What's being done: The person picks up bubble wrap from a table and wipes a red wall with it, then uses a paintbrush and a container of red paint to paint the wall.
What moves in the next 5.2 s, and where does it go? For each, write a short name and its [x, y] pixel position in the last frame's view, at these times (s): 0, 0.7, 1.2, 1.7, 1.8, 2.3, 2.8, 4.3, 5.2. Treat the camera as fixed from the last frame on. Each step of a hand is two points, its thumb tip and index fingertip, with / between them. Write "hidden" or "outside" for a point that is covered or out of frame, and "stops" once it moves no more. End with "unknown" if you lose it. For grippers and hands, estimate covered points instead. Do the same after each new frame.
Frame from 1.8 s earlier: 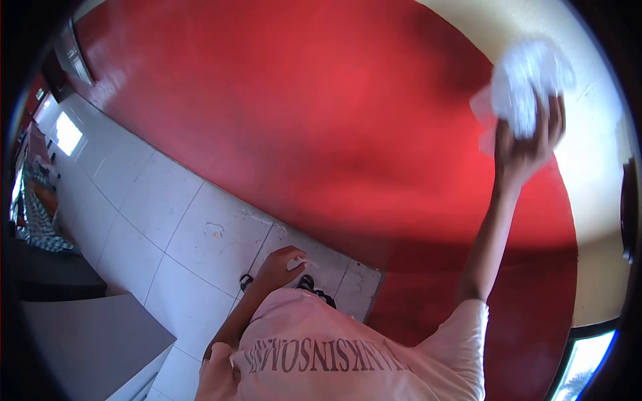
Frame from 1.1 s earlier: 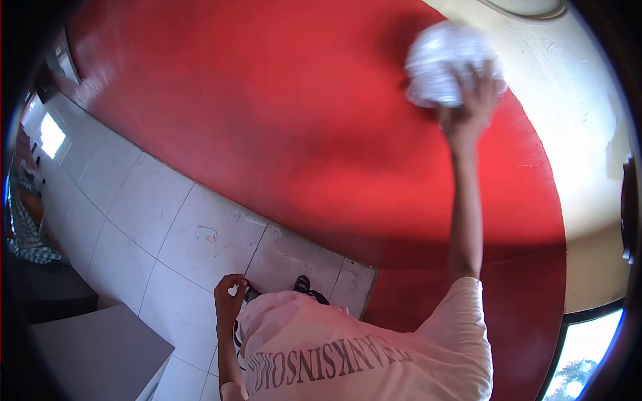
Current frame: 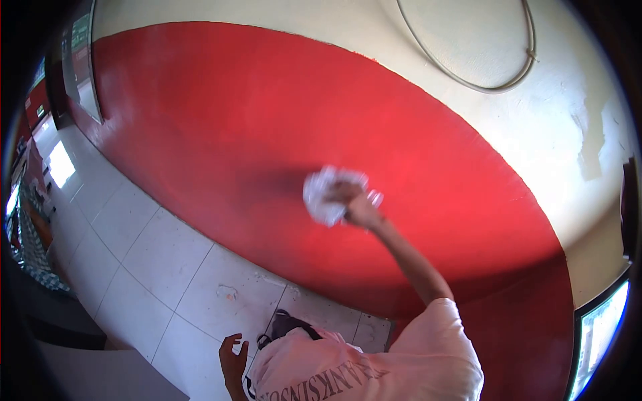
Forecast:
crumpled bubble wrap: [336, 195] [417, 152] [346, 179] [374, 92] [335, 132] [285, 35] [240, 141] [169, 50] [151, 111]
left hand: [247, 344]/[241, 337] [320, 206]/[331, 185] [369, 198]/[392, 197] [350, 116]/[370, 102] [314, 149]/[328, 134] [264, 61]/[274, 37] [225, 156]/[231, 139] [156, 97]/[149, 72] [116, 103]/[116, 97]
right hand: [345, 207]/[330, 194] [403, 170]/[417, 155] [350, 202]/[372, 193] [348, 116]/[369, 98] [322, 153]/[325, 137] [268, 62]/[271, 40] [235, 165]/[230, 148] [172, 63]/[163, 49] [151, 111]/[154, 105]

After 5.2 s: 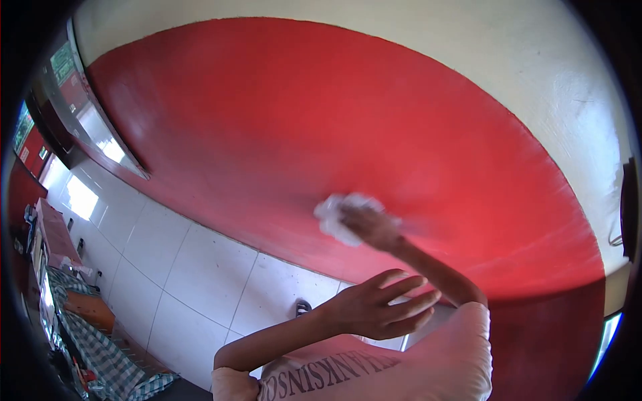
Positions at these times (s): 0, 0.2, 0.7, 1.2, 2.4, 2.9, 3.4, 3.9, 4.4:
crumpled bubble wrap: [351, 218] [467, 58] [401, 34] [341, 151] [402, 241] [359, 221] [301, 105] [239, 10] [181, 56]
left hand: [420, 309]/[430, 307] [416, 317]/[425, 316] [349, 323]/[357, 322] [324, 266]/[330, 255] [370, 259]/[390, 249] [391, 318]/[403, 317] [326, 295]/[335, 290] [228, 224]/[220, 208] [163, 192]/[155, 179]
right hand: [358, 222]/[347, 201] [420, 104]/[443, 52] [368, 75]/[393, 33] [337, 171]/[319, 158] [393, 256]/[388, 246] [368, 232]/[363, 222] [304, 136]/[294, 115] [254, 30]/outside [189, 64]/[177, 41]

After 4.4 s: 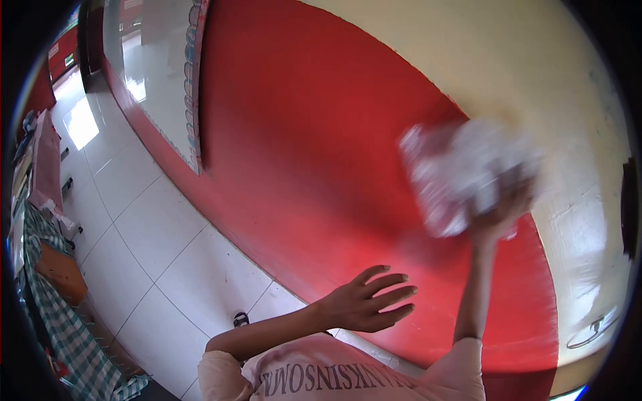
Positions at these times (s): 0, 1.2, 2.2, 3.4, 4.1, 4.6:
crumpled bubble wrap: [468, 175] [292, 167] [240, 84] [151, 298] [156, 356] [136, 351]
left hand: [396, 311]/[411, 306] [244, 263]/[244, 255] [185, 202]/[189, 192] [122, 308]/[114, 279] [147, 380]/[144, 352] [113, 356]/[116, 347]
right hand: [468, 190]/[486, 169] [293, 177]/[283, 162] [218, 94]/[213, 82] [137, 313]/[140, 300] [144, 369]/[138, 361] [110, 362]/[122, 356]

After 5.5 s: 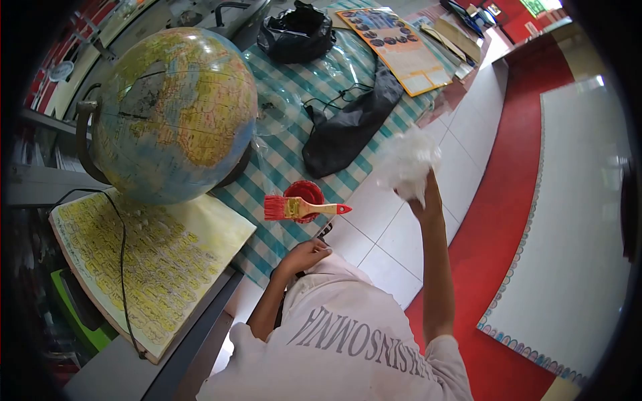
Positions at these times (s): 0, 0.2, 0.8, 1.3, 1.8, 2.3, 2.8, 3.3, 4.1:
crumpled bubble wrap: [407, 163] [367, 98] [332, 86] [332, 86] hidden hidden hidden hidden hidden
red-tipped wooden paintbrush: [305, 209] [305, 209] [304, 208] [426, 256] outside [270, 396] outside outside outside
red paint container: [303, 199] [303, 199] [302, 202] [373, 224] [409, 393] outside outside outside outside
left hand: [330, 253]/[324, 249] [308, 243]/[300, 243] [318, 219]/[298, 197] [379, 243]/[379, 213] [398, 395]/[420, 393] outside outside outside outside
right hand: [429, 167]/[414, 160] [408, 108]/[393, 117] [329, 219]/[324, 196] [417, 275]/[420, 271] outside outside/[274, 400] outside outside outside

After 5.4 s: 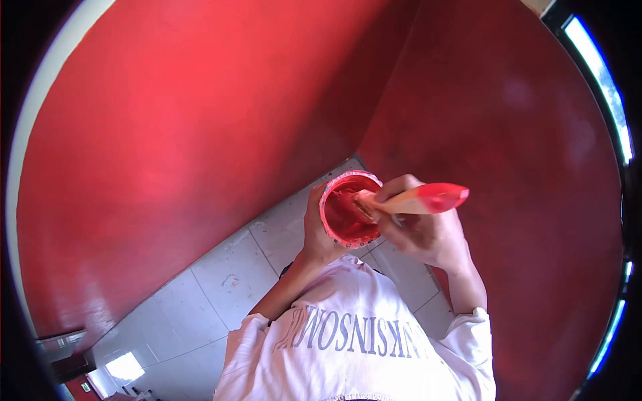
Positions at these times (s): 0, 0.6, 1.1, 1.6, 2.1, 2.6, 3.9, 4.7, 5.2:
red-tipped wooden paintbrush: [399, 204] [500, 272] [532, 210] [470, 124] [434, 121] [417, 115] [419, 3] outside outside
red paint container: [352, 210] [468, 265] [479, 228] [412, 153] [378, 152] [362, 159] hidden hidden hidden
left hand: [372, 237]/[348, 186] [476, 275]/[462, 244] [493, 235]/[472, 205] [437, 172]/[402, 139] [406, 167]/[371, 138] [396, 170]/[354, 144] unknown
right hand: [384, 220]/[385, 207] [496, 276]/[501, 265] [530, 208]/[532, 194] [470, 131]/[463, 119] [438, 137]/[430, 123] [420, 120]/[411, 110] [428, 9]/[417, 3] outside outside

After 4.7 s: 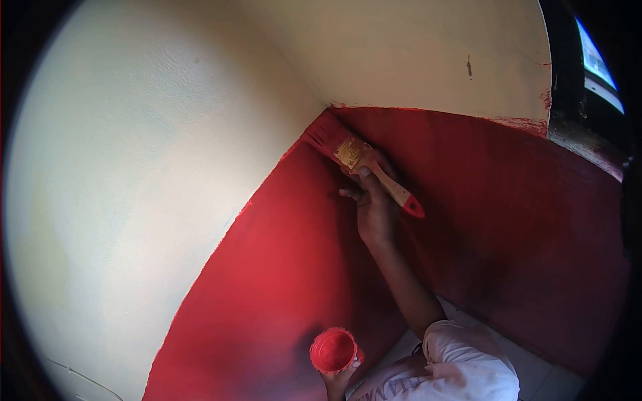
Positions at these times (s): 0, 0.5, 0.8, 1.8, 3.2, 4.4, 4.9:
red-tipped wooden paintbrush: [363, 163] [361, 158] [360, 160] [358, 171] [393, 212] [406, 231] [427, 257]
right hand: [365, 171]/[366, 154] [363, 166]/[366, 148] [363, 167]/[367, 148] [362, 178]/[363, 157] [391, 219]/[397, 201] [394, 232]/[399, 219] [421, 249]/[424, 241]

